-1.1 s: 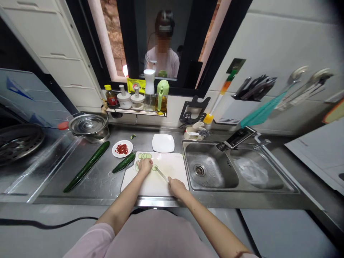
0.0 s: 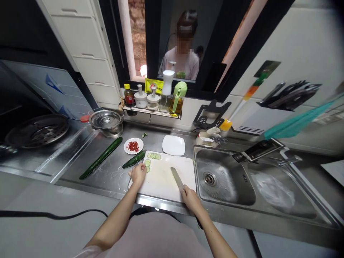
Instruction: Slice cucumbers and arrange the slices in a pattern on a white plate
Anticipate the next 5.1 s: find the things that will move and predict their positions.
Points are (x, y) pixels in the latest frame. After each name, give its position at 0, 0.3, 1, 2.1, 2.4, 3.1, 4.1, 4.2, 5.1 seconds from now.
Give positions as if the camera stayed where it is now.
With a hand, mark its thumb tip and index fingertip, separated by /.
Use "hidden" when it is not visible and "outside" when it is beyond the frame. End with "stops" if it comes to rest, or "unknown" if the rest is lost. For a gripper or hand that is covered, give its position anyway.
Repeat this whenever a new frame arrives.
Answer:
kitchen knife with black handle: (180, 184) (180, 182) (179, 181) (173, 181) (172, 180) (170, 177) (173, 183) (174, 184) (178, 181)
cucumber slice: (158, 157) (158, 157) (158, 156) (160, 167) (160, 167) (160, 166) (161, 167) (161, 167) (147, 173)
left hand: (145, 168)/(145, 167) (145, 166)/(145, 163) (156, 157)/(158, 154) (157, 164)/(159, 163) (157, 165)/(159, 164) (157, 164)/(159, 164) (158, 164)/(159, 164) (159, 165)/(159, 164) (142, 172)/(144, 171)
right hand: (183, 189)/(182, 190) (183, 187)/(183, 187) (182, 186)/(182, 188) (177, 187)/(176, 187) (177, 186)/(175, 186) (176, 184)/(173, 182) (180, 190)/(177, 189) (180, 192)/(178, 191) (180, 184)/(180, 184)

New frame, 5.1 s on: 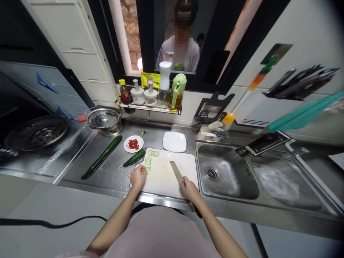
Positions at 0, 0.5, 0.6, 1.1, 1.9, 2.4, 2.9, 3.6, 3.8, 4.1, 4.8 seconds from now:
kitchen knife with black handle: (180, 178) (179, 178) (179, 178) (178, 176) (178, 176) (178, 176) (178, 176) (178, 176) (175, 180) stops
cucumber slice: (156, 153) (156, 153) (156, 153) (156, 153) (156, 153) (157, 153) (162, 167) stops
left hand: (143, 170)/(145, 169) (149, 170)/(150, 168) (155, 174)/(156, 171) (159, 188)/(159, 177) (162, 191)/(158, 177) (157, 155)/(156, 151) (160, 166)/(160, 162) (159, 169)/(159, 162) stops
right hand: (182, 182)/(182, 181) (182, 181)/(182, 181) (182, 182)/(182, 181) (181, 183)/(181, 183) (183, 182)/(181, 182) (182, 182)/(181, 182) (182, 182)/(181, 181) (182, 182)/(180, 181) (179, 185)/(178, 184) stops

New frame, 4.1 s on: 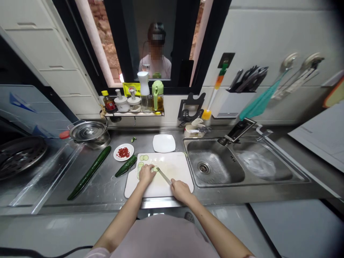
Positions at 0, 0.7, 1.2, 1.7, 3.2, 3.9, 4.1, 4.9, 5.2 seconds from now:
kitchen knife with black handle: (168, 180) (168, 179) (166, 177) (166, 176) (174, 176) stops
cucumber slice: (155, 169) (156, 169) (156, 168) (157, 168) (157, 170) (142, 179) (142, 179) hidden hidden
left hand: (154, 171)/(153, 166) (154, 171)/(154, 166) (154, 171)/(154, 167) (156, 169)/(155, 166) (155, 170)/(155, 170) (138, 178)/(138, 179) (138, 177)/(138, 174) (144, 157)/(147, 155) (146, 155)/(147, 156)
right hand: (173, 185)/(172, 184) (174, 183)/(172, 182) (173, 181)/(170, 181) (174, 179)/(170, 179) (178, 181)/(177, 181) stops

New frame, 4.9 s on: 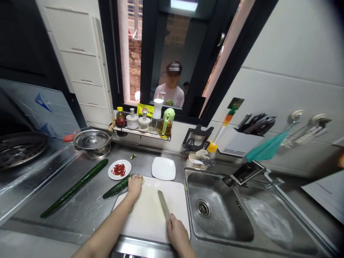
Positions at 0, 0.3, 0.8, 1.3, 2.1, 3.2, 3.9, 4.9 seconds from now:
kitchen knife with black handle: (166, 210) (166, 210) (165, 211) (161, 216) (160, 215) (157, 211) (159, 215) (167, 212)
cucumber slice: (142, 181) (143, 182) (150, 198) (149, 197) (148, 197) (148, 197) (148, 197) (136, 213)
left hand: (139, 180)/(142, 179) (141, 179)/(142, 180) (148, 197)/(147, 197) (144, 195)/(145, 194) (144, 195)/(145, 194) (145, 195)/(145, 194) (144, 196)/(145, 194) (134, 211)/(134, 211)
right hand: (170, 219)/(169, 217) (170, 220)/(169, 218) (169, 219)/(168, 219) (166, 224)/(166, 225) (165, 225)/(164, 225) (163, 219)/(161, 219) (165, 223)/(162, 222) (170, 220)/(170, 220)

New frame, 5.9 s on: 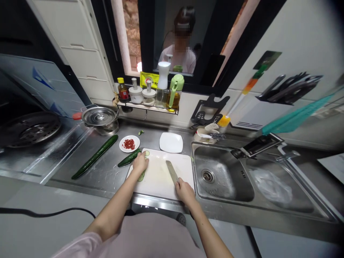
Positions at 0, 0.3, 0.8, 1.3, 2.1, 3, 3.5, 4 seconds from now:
cucumber slice: (147, 153) (147, 150) (154, 158) (161, 166) stops
left hand: (147, 159)/(145, 152) (147, 154)/(148, 151) (149, 153)/(150, 153) (158, 162)/(160, 162) stops

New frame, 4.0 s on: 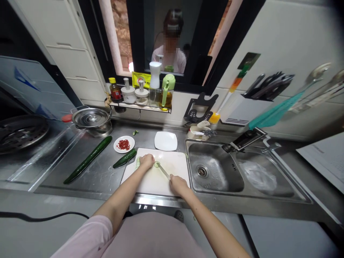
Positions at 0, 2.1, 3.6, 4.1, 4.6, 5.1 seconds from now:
kitchen knife with black handle: (167, 175) (174, 176) (182, 168) (185, 165) (187, 168) (187, 168)
cucumber slice: (157, 164) (136, 180) hidden hidden hidden hidden
left hand: (153, 162)/(154, 162) (133, 178)/(133, 175) (140, 167)/(141, 165) (151, 156)/(152, 154) (156, 144)/(155, 142) (154, 144)/(156, 143)
right hand: (172, 180)/(171, 180) (178, 180)/(178, 181) (182, 175)/(188, 172) (181, 173)/(188, 171) (180, 145)/(181, 143) (178, 145)/(177, 143)

